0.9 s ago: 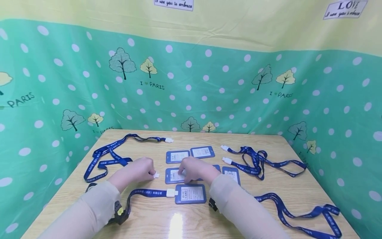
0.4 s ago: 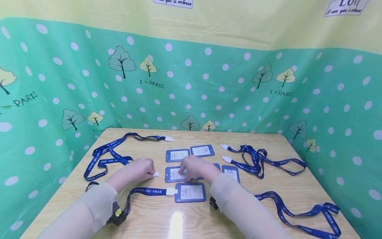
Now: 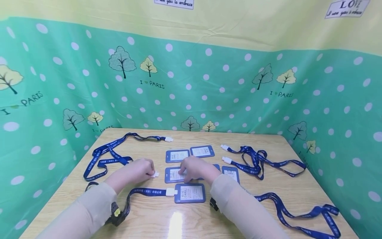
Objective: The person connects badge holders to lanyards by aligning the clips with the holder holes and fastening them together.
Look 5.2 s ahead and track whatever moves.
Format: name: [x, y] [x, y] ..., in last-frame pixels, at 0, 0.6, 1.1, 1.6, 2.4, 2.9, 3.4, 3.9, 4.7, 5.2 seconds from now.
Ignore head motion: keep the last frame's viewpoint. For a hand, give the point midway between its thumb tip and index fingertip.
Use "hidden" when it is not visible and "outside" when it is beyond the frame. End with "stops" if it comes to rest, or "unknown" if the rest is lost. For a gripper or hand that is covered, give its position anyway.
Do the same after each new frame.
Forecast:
left hand: [150, 179] [152, 178] [157, 178] stops

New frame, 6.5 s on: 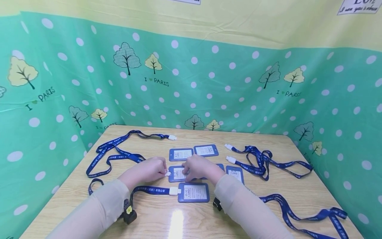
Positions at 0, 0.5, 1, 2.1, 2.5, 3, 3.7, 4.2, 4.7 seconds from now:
blue lanyard with white clip: [127, 157] [127, 157] [126, 156] [126, 157] [125, 158] [125, 158] [124, 159] [119, 158] [119, 158]
left hand: [163, 178] [163, 178] [164, 178] [164, 177] [164, 177] [164, 178] [165, 175] [166, 156] [170, 133]
right hand: [181, 179] [180, 179] [180, 180] [180, 179] [180, 179] [180, 180] [181, 179] [185, 158] [193, 131]

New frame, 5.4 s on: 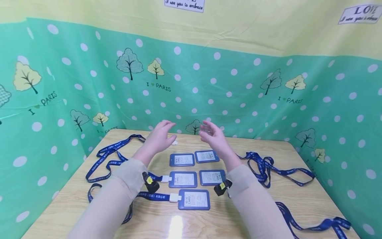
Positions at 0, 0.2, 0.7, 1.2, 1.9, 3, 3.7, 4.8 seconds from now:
left hand: [173, 130] [173, 131] [172, 138] [171, 143] [171, 147] [164, 150] [161, 157] [159, 164]
right hand: [199, 127] [198, 129] [197, 135] [197, 140] [196, 141] [188, 145] [181, 153] [180, 160]

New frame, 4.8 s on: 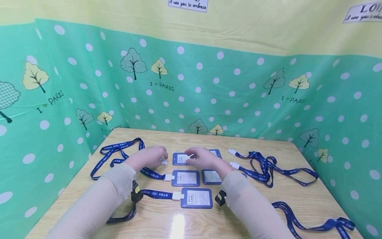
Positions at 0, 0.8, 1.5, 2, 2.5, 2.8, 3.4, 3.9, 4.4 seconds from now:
right hand: [183, 159] [181, 161] [182, 159] [186, 151] [185, 147] [184, 151] [181, 162] [180, 165] [181, 165]

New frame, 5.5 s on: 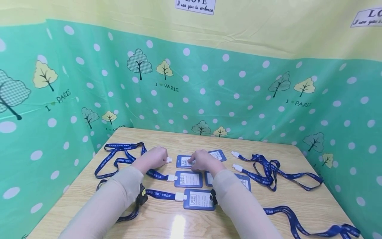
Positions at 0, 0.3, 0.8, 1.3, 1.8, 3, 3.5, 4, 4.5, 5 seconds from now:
left hand: [163, 165] [165, 163] [166, 162] [168, 162] [169, 162] stops

